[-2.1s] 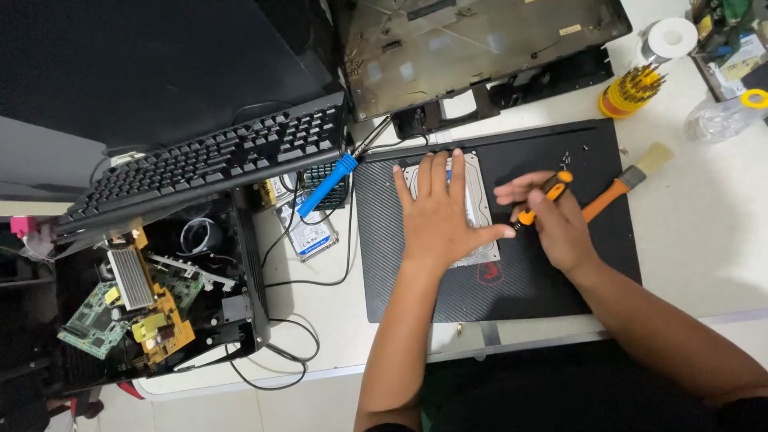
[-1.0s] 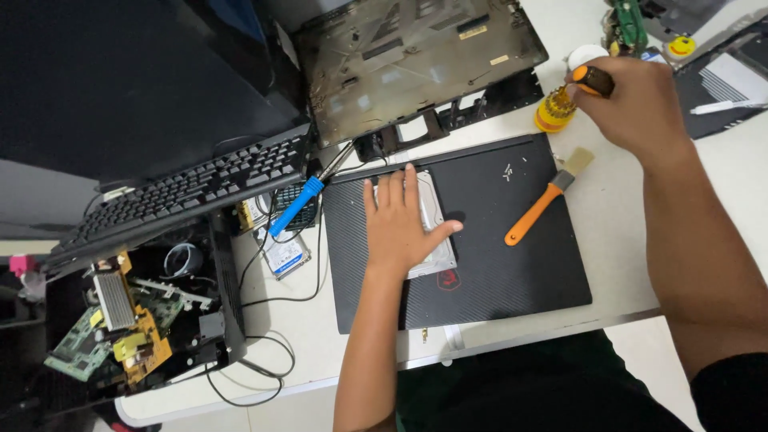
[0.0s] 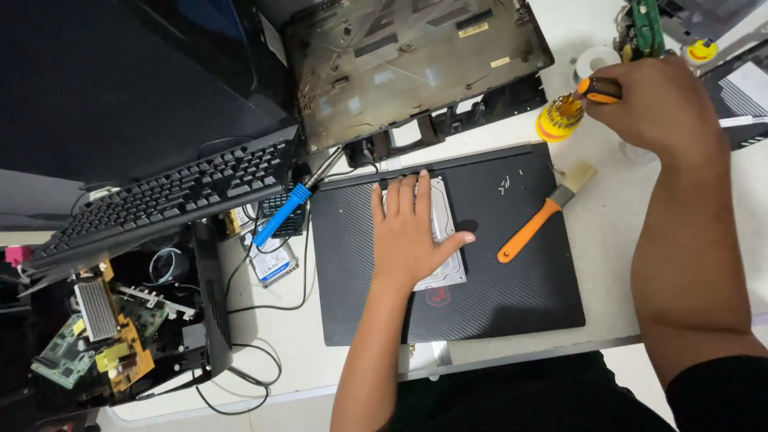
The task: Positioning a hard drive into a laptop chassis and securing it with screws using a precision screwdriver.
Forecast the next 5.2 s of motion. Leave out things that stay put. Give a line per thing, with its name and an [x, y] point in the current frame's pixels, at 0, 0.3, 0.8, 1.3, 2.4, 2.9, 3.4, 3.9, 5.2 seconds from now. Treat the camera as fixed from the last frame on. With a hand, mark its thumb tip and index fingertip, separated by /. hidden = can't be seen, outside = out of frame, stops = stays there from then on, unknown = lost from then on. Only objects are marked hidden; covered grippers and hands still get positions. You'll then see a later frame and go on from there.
orange and black precision screwdriver: [600, 90] [604, 91] [589, 102] [576, 104] [498, 173] [492, 182] [479, 179] hidden hidden
yellow screwdriver bit holder: [559, 119] [559, 119] [559, 119] [559, 119] [465, 167] [427, 200] [426, 206] [428, 204] [439, 216]
left hand: [474, 235]/[424, 173] [473, 233]/[425, 173] [473, 231]/[426, 173] [473, 229]/[426, 172] [465, 284]/[481, 279] [450, 211]/[419, 176] [453, 214]/[414, 176] [454, 214]/[418, 177] [466, 222]/[442, 195]
right hand: [600, 102]/[599, 104] [603, 106]/[601, 102] [588, 121]/[586, 109] [569, 144]/[577, 95] [476, 195]/[473, 118] [452, 198]/[450, 146] [459, 201]/[448, 144] [469, 176]/[449, 187] [467, 220]/[454, 208]

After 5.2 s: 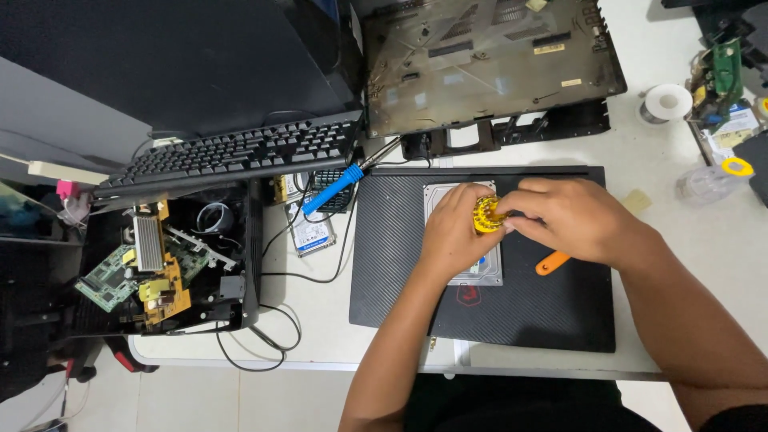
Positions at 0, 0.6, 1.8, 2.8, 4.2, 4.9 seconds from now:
orange and black precision screwdriver: hidden hidden hidden [544, 206] [542, 205] [524, 217]
left hand: [511, 226]/[492, 196] [510, 231]/[487, 199] [504, 242]/[496, 198] [507, 233]/[494, 191] stops
right hand: [513, 224]/[501, 211] [511, 232]/[493, 211] [514, 233]/[497, 213] [517, 229]/[494, 192] [515, 227]/[511, 205] [502, 238]/[484, 201]

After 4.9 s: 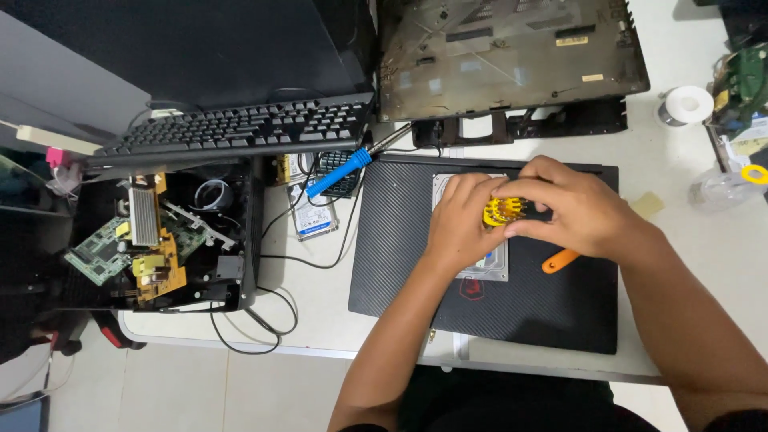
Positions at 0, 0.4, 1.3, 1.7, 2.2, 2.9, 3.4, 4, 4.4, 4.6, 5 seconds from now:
orange and black precision screwdriver: [536, 211] [535, 210] [529, 207] [535, 196] [536, 195] [541, 193] [528, 201] hidden hidden hidden hidden
yellow screwdriver bit holder: [502, 211] [505, 207] [479, 190] [484, 183] [487, 188] stops
left hand: [522, 226]/[504, 180] [518, 224]/[506, 179] [493, 208]/[463, 171] [488, 205]/[463, 153] [504, 206]/[471, 155] [509, 209]/[475, 157] [503, 205]/[477, 165] [495, 206]/[477, 168] [496, 209]/[481, 161] stops
right hand: [512, 232]/[497, 193] [518, 226]/[499, 200] [498, 201]/[493, 200] [507, 185]/[501, 184] [507, 185]/[499, 175] [515, 188]/[504, 177] [505, 199]/[502, 192] [509, 193]/[508, 187] [511, 195]/[510, 187] [511, 195]/[510, 187] [517, 193]/[514, 184]

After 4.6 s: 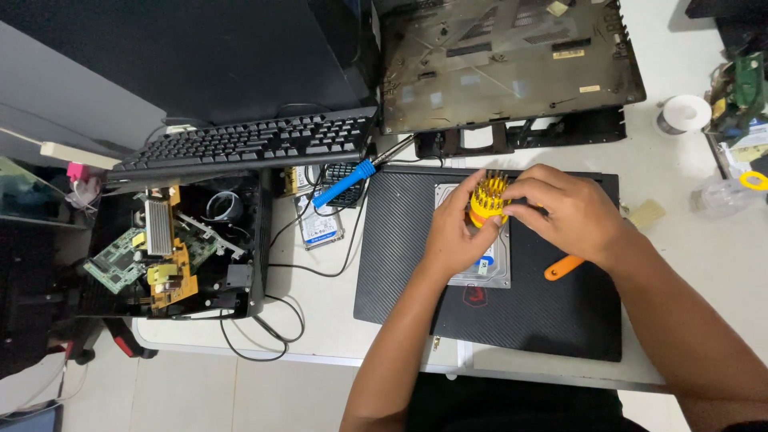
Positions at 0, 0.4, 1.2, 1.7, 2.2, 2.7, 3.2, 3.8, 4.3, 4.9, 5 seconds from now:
yellow screwdriver bit holder: [487, 200] [488, 199] [486, 204] [485, 204] [485, 205] [482, 204] [461, 194] [468, 196] stops
left hand: [497, 217]/[481, 169] [496, 218]/[485, 173] [501, 218]/[485, 175] [503, 217]/[489, 177] [502, 216]/[492, 178] [496, 217]/[488, 180] [477, 205]/[460, 169] [485, 206]/[471, 170] stops
right hand: [510, 203]/[508, 195] [515, 200]/[511, 192] [513, 203]/[509, 200] [516, 201]/[510, 201] [515, 212]/[506, 196] [521, 206]/[510, 194] [536, 199]/[511, 191] [620, 199]/[577, 193] [569, 213]/[556, 212] [560, 215]/[559, 222] [556, 212]/[556, 217]

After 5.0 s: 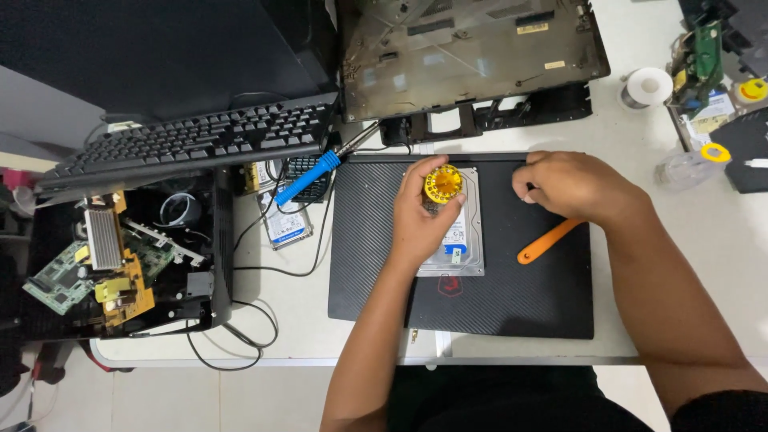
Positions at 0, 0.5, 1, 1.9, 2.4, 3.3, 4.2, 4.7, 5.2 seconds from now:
orange and black precision screwdriver: hidden [506, 193] [511, 190] [521, 186] hidden hidden [520, 193] [522, 195] [496, 209]
yellow screwdriver bit holder: [443, 185] [459, 201] [460, 204] [462, 202] [461, 197] [453, 199] [457, 199] [457, 204] [440, 203]
left hand: [459, 198]/[443, 159] [480, 216]/[466, 177] [480, 216]/[468, 178] [480, 215]/[468, 172] [481, 214]/[466, 171] [461, 211]/[455, 163] [463, 216]/[465, 170] [458, 223]/[470, 177] [462, 227]/[442, 152]
right hand: [528, 196]/[528, 201] [482, 205]/[484, 208] [482, 201]/[483, 206] [491, 197]/[493, 200] [527, 197]/[528, 207] [482, 204]/[477, 194] [492, 195]/[478, 177] [496, 191]/[480, 182] [463, 211]/[459, 197]

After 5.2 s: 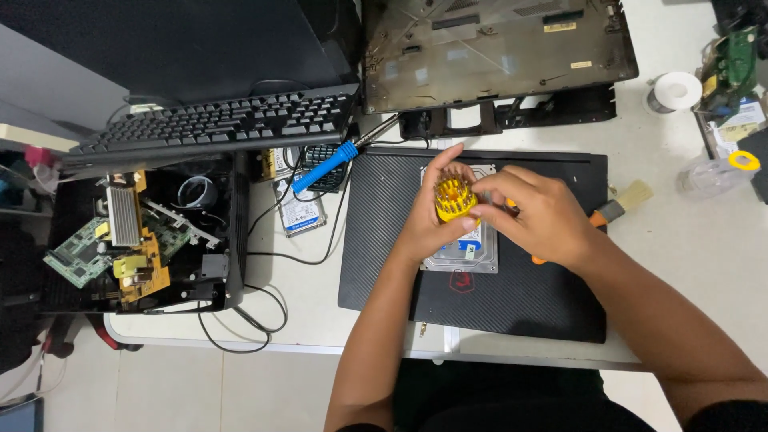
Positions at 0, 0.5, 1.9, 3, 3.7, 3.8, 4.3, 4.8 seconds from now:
orange and black precision screwdriver: [511, 206] [512, 208] [506, 200] hidden [527, 193] stops
yellow screwdriver bit holder: [455, 198] [451, 207] [471, 200] [478, 199] [476, 199] [475, 199] [471, 197] [469, 194]
left hand: [477, 223]/[460, 147] [467, 213]/[456, 145] [473, 228]/[443, 139] [490, 212]/[452, 141] [485, 207]/[452, 143] [484, 206]/[453, 143] [486, 209]/[453, 142] [490, 210]/[451, 139]
right hand: [478, 208]/[475, 193] [481, 214]/[473, 201] [467, 223]/[479, 181] [499, 190]/[496, 191] [497, 180]/[495, 181] [494, 179]/[494, 181] [484, 186]/[484, 184] [489, 191]/[479, 186]

